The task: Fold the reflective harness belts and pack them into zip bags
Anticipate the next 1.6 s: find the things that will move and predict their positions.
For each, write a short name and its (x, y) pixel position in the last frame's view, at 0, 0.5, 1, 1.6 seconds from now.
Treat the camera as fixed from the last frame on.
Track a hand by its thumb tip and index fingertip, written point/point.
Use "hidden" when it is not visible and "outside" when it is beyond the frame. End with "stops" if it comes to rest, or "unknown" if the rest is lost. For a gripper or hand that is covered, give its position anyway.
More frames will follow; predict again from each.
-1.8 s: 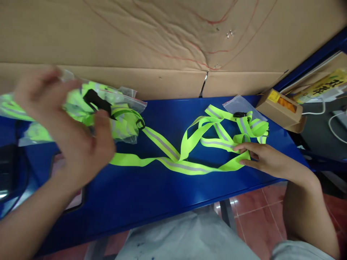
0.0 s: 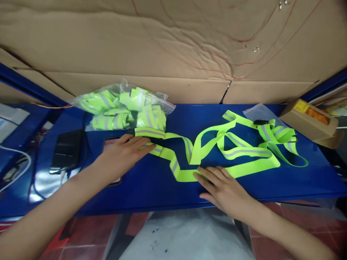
left hand: (138, 149)/(156, 148) (140, 152)/(153, 150) (166, 160)/(173, 162) (151, 156)/(159, 156)
right hand: (200, 195)/(195, 176) (209, 196)/(202, 181) (210, 194)/(204, 184) (218, 187)/(213, 174)

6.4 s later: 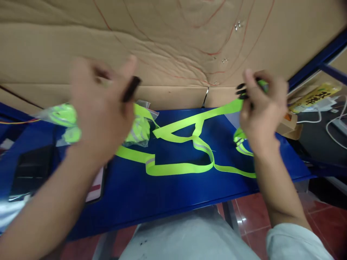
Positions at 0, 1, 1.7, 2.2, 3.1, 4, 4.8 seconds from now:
neon reflective harness belt: (187, 129) (186, 145) (189, 152) (178, 140) (163, 155) (167, 156) (179, 165)
left hand: (133, 95)/(130, 57) (179, 133)/(177, 108) (190, 138)/(188, 110) (172, 105)/(166, 91) (143, 80)/(160, 77) (171, 109)/(170, 86) (181, 121)/(189, 117)
right hand: (250, 98)/(243, 72) (191, 130)/(190, 106) (195, 115)/(199, 111) (184, 77)/(184, 68) (171, 78)/(164, 89) (162, 85)/(158, 96) (170, 83)/(175, 95)

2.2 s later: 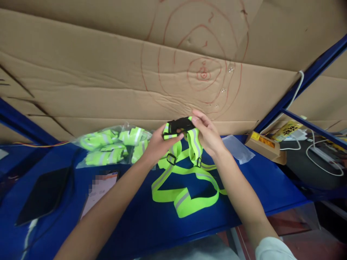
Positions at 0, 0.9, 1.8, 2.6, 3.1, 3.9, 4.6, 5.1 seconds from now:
neon reflective harness belt: (187, 160) (179, 170) (182, 171) (190, 179) (186, 177) (183, 169) (173, 157) (152, 130)
left hand: (185, 135)/(180, 126) (177, 125)/(181, 120) (187, 139)/(184, 124) (193, 146)/(196, 143) (189, 142)/(198, 146) (187, 143)/(196, 141) (171, 121)/(179, 120) (144, 108)/(148, 106)
right hand: (194, 119)/(192, 112) (189, 123)/(180, 125) (183, 125)/(176, 130) (189, 125)/(189, 130) (194, 129)/(191, 119) (188, 136)/(188, 123) (189, 138)/(191, 111) (172, 148)/(167, 136)

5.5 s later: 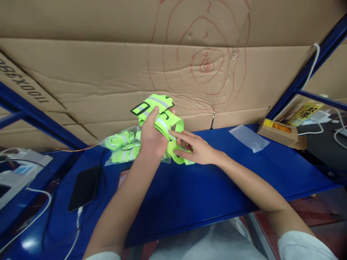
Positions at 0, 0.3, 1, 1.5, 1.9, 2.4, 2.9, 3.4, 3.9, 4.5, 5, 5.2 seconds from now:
neon reflective harness belt: (164, 125) (170, 128) (163, 127) (165, 130) (186, 133) (194, 134) (189, 145) (195, 138) (196, 134) (187, 132) (196, 135) (194, 131)
left hand: (160, 105)/(166, 104) (162, 106)/(171, 104) (145, 101)/(151, 99) (150, 103)/(153, 103) (194, 133)/(195, 125) (205, 134)/(206, 129) (194, 122)/(203, 132) (205, 136)/(206, 133) (195, 129)/(205, 129) (198, 129)/(195, 129) (205, 141)/(207, 139) (205, 139)/(203, 136)
right hand: (177, 151)/(168, 136) (182, 145)/(174, 143) (176, 153)/(183, 153) (184, 180)/(174, 163) (208, 118)/(209, 92) (203, 122)/(200, 106) (200, 135)/(183, 125) (197, 132)/(195, 118) (206, 125)/(197, 112) (204, 131)/(187, 119) (198, 133)/(199, 123) (199, 127)/(195, 114)

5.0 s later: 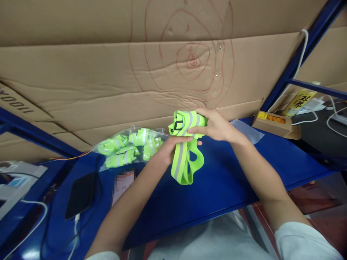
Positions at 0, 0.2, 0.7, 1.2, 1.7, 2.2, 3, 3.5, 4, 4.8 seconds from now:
neon reflective harness belt: (186, 134) (183, 130) (172, 125) (185, 120) (181, 121) (177, 123) (177, 157) (177, 164) (184, 169) (190, 182)
empty clear zip bag: (248, 131) (248, 131) (248, 131) (248, 131) (248, 131) (248, 131) (248, 131) (218, 134) (201, 141) (178, 152)
left hand: (195, 139)/(198, 137) (195, 137)/(194, 134) (177, 123)/(184, 119) (195, 135)/(197, 125) (189, 132)/(189, 118) (184, 126)/(182, 115) (178, 156)/(177, 150) (180, 164)/(176, 154) (187, 172)/(182, 160) (193, 181)/(191, 167)
right hand: (187, 132)/(188, 121) (187, 125)/(182, 113) (187, 129)/(175, 113) (185, 127)/(184, 119) (192, 121)/(178, 106) (188, 128)/(180, 105) (193, 152)/(192, 143) (210, 141)/(217, 141) (208, 154)/(202, 151) (195, 164)/(186, 164)

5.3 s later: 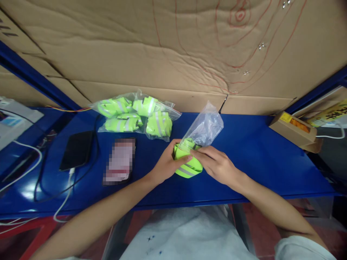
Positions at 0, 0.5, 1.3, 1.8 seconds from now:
neon reflective harness belt: (188, 160) (187, 157) (187, 153) (193, 159)
empty clear zip bag: (204, 129) (215, 131) (215, 122) (209, 135)
left hand: (194, 156)/(187, 144) (196, 163)/(184, 136) (192, 157)/(184, 141) (197, 166)/(193, 148)
right hand: (201, 159)/(190, 154) (198, 159)/(187, 153) (201, 160)/(190, 154) (208, 151)/(203, 151)

